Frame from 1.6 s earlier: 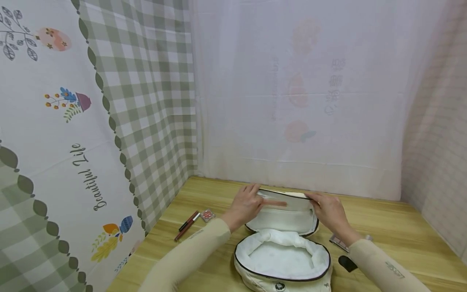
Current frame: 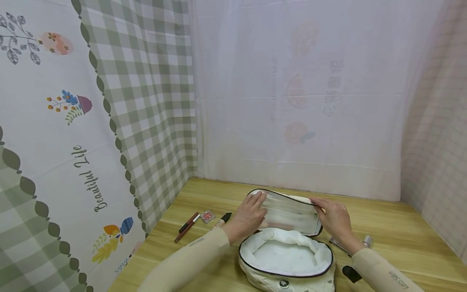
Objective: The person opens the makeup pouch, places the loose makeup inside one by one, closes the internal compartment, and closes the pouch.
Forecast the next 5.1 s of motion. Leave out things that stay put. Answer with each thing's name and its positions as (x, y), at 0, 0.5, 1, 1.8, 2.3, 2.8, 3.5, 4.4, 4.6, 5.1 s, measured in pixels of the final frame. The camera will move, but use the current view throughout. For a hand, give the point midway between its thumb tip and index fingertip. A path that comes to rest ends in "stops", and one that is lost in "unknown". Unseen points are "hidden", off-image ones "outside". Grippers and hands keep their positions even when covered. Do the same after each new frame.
maroon makeup pencil with silver cap: (188, 228) (188, 228) (188, 228) (188, 228) (188, 227) (188, 227) (188, 226) (188, 226) (191, 221) (205, 208)
left hand: (269, 216) (253, 216) (222, 216) (188, 224) (187, 236) (186, 238) (186, 240) (183, 240) (187, 234) (199, 217)

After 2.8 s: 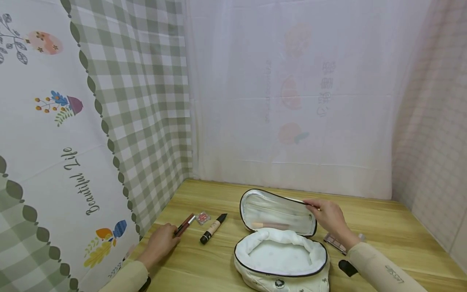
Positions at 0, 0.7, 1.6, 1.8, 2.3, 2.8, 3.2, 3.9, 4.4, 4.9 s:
maroon makeup pencil with silver cap: (183, 229) (183, 228) (183, 228) (186, 223) (200, 209) (225, 203) (243, 199) (267, 201) (273, 203) (278, 207)
left hand: (181, 240) (181, 242) (178, 242) (182, 236) (194, 218) (220, 209) (239, 203) (261, 202) (268, 204) (272, 206)

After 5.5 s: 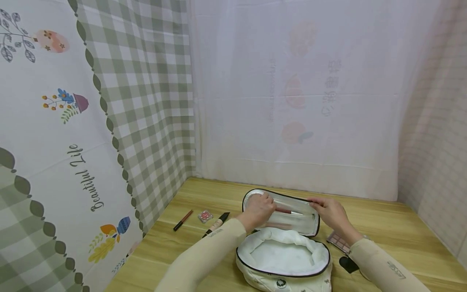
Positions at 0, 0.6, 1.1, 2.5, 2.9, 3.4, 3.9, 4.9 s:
maroon makeup pencil with silver cap: (284, 211) (283, 219) (282, 219) (285, 228) stops
left hand: (277, 213) (275, 214) (274, 213) (209, 209) (183, 213) (184, 221) stops

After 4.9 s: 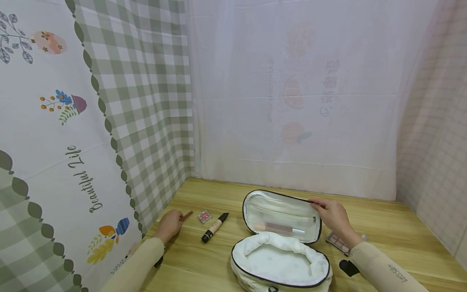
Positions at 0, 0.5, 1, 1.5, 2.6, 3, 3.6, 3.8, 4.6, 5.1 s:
brown makeup pencil with black cap: (184, 218) (184, 212) (194, 204) (209, 198) (262, 202) (275, 207) (280, 211) (277, 223) stops
left hand: (185, 223) (186, 215) (196, 208) (213, 202) (265, 204) (278, 207) (282, 213) (280, 215) (271, 206) (261, 206)

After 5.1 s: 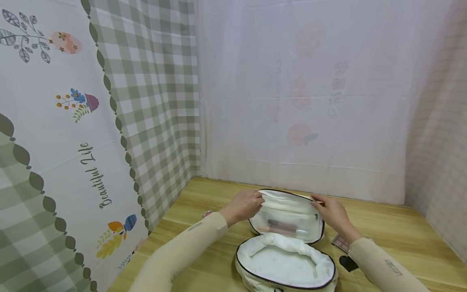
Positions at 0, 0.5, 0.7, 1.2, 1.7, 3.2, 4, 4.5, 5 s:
left hand: (266, 207) (264, 219) (266, 231) (262, 254) (261, 263) (216, 213) (214, 216) stops
right hand: (318, 200) (313, 213) (310, 227) (317, 267) (320, 272) (322, 278) stops

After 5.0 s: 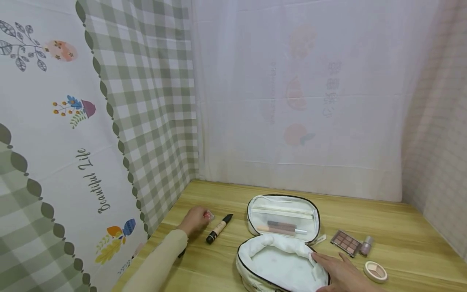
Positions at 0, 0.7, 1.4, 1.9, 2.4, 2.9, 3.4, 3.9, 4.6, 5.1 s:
small clear pink blush compact: (209, 216) (222, 206) (249, 220) (267, 242) (270, 254) (267, 257) stops
left hand: (212, 221) (227, 210) (254, 225) (272, 248) (276, 259) (272, 262) (269, 262) (271, 263) (254, 229) (233, 217)

